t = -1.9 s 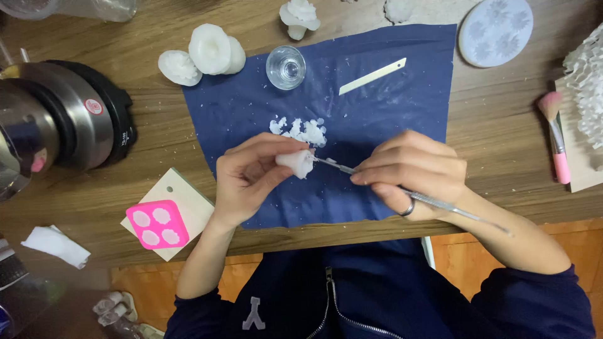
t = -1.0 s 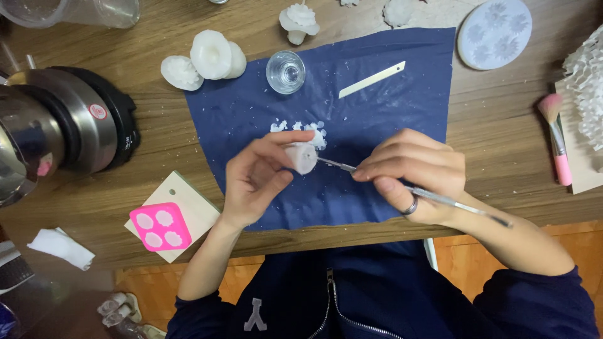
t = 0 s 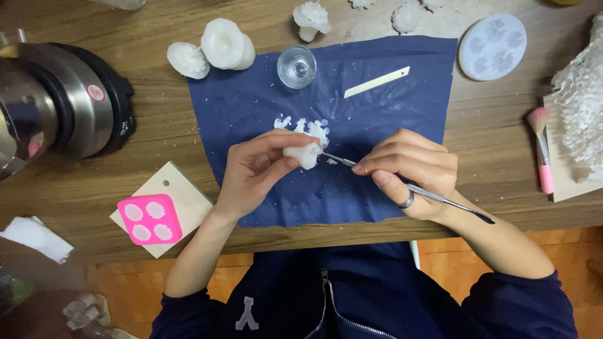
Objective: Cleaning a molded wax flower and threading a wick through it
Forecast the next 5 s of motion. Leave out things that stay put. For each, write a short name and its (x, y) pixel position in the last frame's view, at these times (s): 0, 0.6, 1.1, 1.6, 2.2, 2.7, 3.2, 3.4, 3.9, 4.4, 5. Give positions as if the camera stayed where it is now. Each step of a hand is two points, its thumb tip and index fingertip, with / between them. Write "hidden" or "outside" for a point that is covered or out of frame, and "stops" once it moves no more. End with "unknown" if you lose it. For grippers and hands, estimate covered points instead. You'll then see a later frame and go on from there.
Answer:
small white wax cone: (302, 155) (300, 160) (300, 163) (304, 165) (307, 166) (303, 167) (310, 171) (312, 172) (308, 169) (302, 160) (302, 161)
metal sculpting tool: (407, 186) (394, 194) (393, 196) (392, 198) (399, 191) (404, 170) (409, 199) (406, 201) (407, 179) (412, 176) (408, 200)
left hand: (301, 158)/(311, 141) (292, 155)/(309, 141) (290, 152)/(311, 149) (294, 153)/(313, 151) (300, 159)/(320, 154) (295, 166)/(310, 158) (305, 178)/(318, 157) (301, 180)/(319, 161) (302, 166)/(315, 160) (294, 161)/(300, 144) (292, 159)/(306, 148)
right hand: (375, 174)/(357, 176) (370, 189)/(354, 185) (369, 189)/(353, 186) (357, 187)/(343, 189) (363, 177)/(349, 181) (379, 157)/(360, 174) (372, 187)/(357, 188) (372, 188)/(357, 190) (373, 159)/(357, 175) (383, 159)/(367, 176) (378, 196)/(371, 197)

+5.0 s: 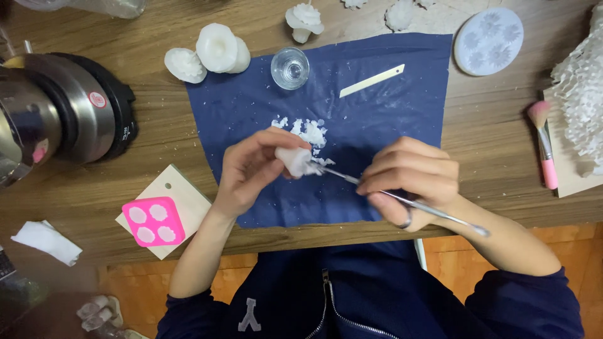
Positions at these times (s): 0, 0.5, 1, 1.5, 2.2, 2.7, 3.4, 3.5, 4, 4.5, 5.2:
small white wax cone: (294, 161) (301, 165) (295, 165) (309, 171) (307, 169) (298, 163) (301, 167) (297, 165) (305, 171) (299, 174) (306, 171)
metal sculpting tool: (399, 198) (391, 195) (405, 200) (404, 194) (398, 203) (407, 192) (407, 194) (413, 192) (397, 201) (417, 201) (393, 208)
left hand: (284, 160)/(298, 148) (293, 164)/(307, 155) (285, 166)/(293, 151) (302, 172)/(315, 163) (300, 169)/(312, 169) (290, 162)/(297, 159) (291, 169)/(297, 156) (291, 171)/(299, 146) (296, 167)/(312, 162) (287, 176)/(299, 154) (301, 177)/(318, 153)
right hand: (368, 194)/(363, 195) (357, 180)/(343, 186) (377, 194)/(360, 197) (363, 177)/(350, 188) (363, 190)/(349, 192) (369, 177)/(357, 190) (368, 185)/(355, 197) (375, 182)/(362, 195) (360, 186)/(349, 196) (385, 194)/(367, 204) (369, 193)/(352, 200)

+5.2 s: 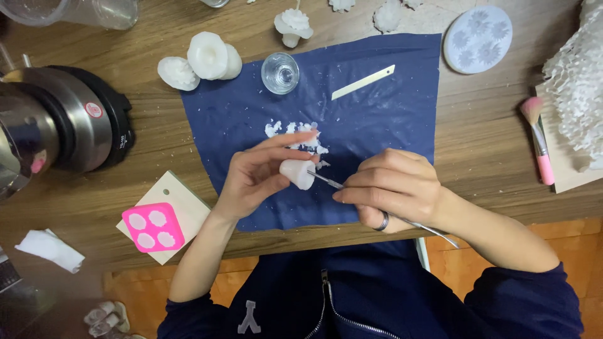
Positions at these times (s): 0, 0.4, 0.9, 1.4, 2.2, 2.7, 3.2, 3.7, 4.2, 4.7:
small white wax cone: (299, 173) (298, 173) (292, 178) (302, 176) (295, 168) (267, 171) (257, 178) (251, 176) (254, 177) (245, 171)
metal sculpting tool: (384, 208) (385, 204) (401, 191) (393, 200) (388, 192) (382, 191) (345, 199) (345, 199) (354, 209) (370, 194)
left hand: (293, 179)/(310, 155) (290, 173)/(309, 156) (276, 177)/(293, 167) (292, 175)/(302, 169) (286, 165)/(301, 154) (256, 159)/(282, 162) (297, 176)/(298, 160) (283, 168)/(291, 168) (291, 174)/(293, 171) (266, 151)/(273, 145)
right hand: (360, 194)/(344, 201) (352, 193)/(341, 198) (368, 182)/(356, 194) (352, 185)/(343, 196) (347, 181)/(338, 191) (373, 192)/(359, 194) (335, 206)/(321, 196) (337, 198)/(324, 197) (340, 211)/(329, 207) (360, 200)/(355, 190)

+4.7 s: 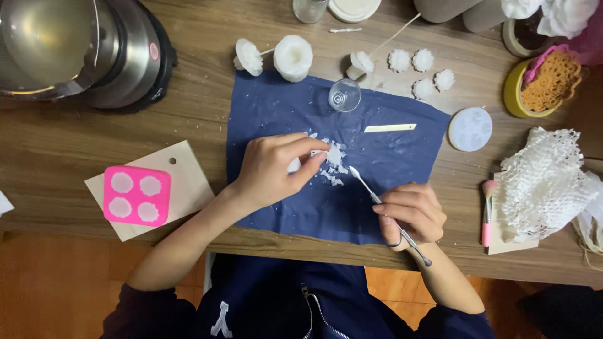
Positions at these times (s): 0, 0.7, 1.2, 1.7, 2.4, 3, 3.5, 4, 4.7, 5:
small white wax cone: (294, 165) (311, 147) (313, 163) (319, 155) (313, 144) (323, 147) (316, 137) (317, 140) (316, 144) (317, 146)
metal sculpting tool: (390, 216) (407, 187) (438, 210) (396, 179) (358, 196) (362, 196) (353, 187) (355, 188) (353, 196) (356, 199)
left hand: (322, 153)/(328, 150) (300, 131)/(335, 133) (304, 139)/(331, 158) (309, 141)/(326, 136) (308, 127)/(318, 123) (318, 141)/(331, 128) (310, 131)/(323, 114) (314, 134)/(322, 121) stops
right hand: (382, 218)/(376, 210) (400, 180)/(386, 180) (430, 221)/(412, 210) (396, 176)/(413, 151) (352, 193)/(341, 179) (354, 185)/(346, 173) (348, 182)/(340, 170) (350, 181)/(341, 166) (340, 187)/(333, 171) (344, 188)/(339, 172)

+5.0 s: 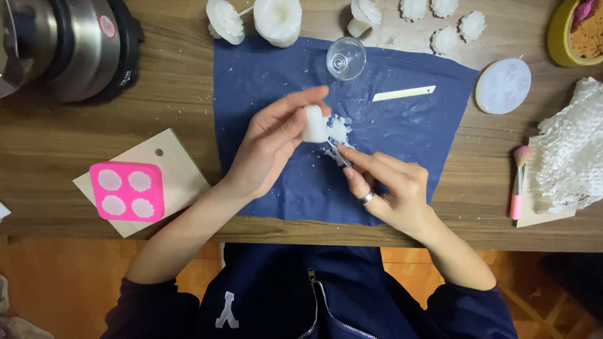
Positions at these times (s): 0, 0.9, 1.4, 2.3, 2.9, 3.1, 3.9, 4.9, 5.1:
small white wax cone: (314, 124) (308, 121) (320, 127) (323, 137) (318, 134) (319, 136) (317, 134) (289, 151) (283, 146)
left hand: (303, 113)/(323, 93) (295, 102)/(321, 89) (317, 124)/(323, 99) (316, 130)/(329, 110) (306, 119)/(324, 110) (311, 123)/(329, 113) (309, 117)/(324, 108) (338, 149)/(333, 147) (334, 141)/(333, 138)
right hand: (349, 171)/(342, 153) (355, 175)/(347, 158) (360, 167)/(349, 152) (359, 171)/(350, 155) (349, 175)/(339, 161) (356, 174)/(344, 160) (360, 184)/(348, 171) (354, 175)/(344, 164) (360, 171)/(351, 158)

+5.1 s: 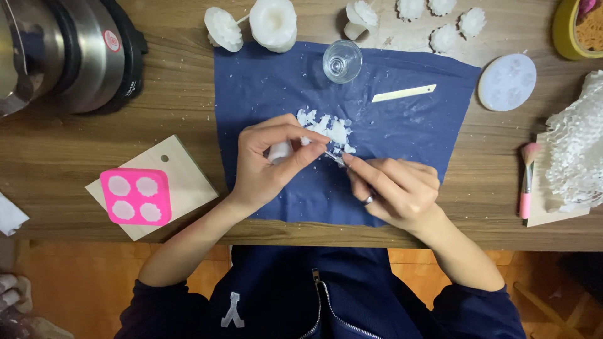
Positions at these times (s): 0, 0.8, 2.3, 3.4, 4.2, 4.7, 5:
small white wax cone: (279, 151) (267, 144) (289, 137) (312, 177) (317, 184) (314, 181) (316, 179)
metal sculpting tool: (366, 182) (370, 167) (381, 185) (400, 222) (407, 220) (398, 219) (395, 222)
left hand: (328, 144)/(328, 141) (300, 126)/(314, 137) (288, 119)/(309, 84) (339, 172)/(335, 180) (343, 179)/(346, 180) (344, 168)/(356, 164) (347, 166)/(361, 158)
right hand: (357, 173)/(348, 161) (373, 162)/(360, 152) (387, 183)/(365, 172) (363, 212)/(346, 203) (364, 205)/(348, 202) stops

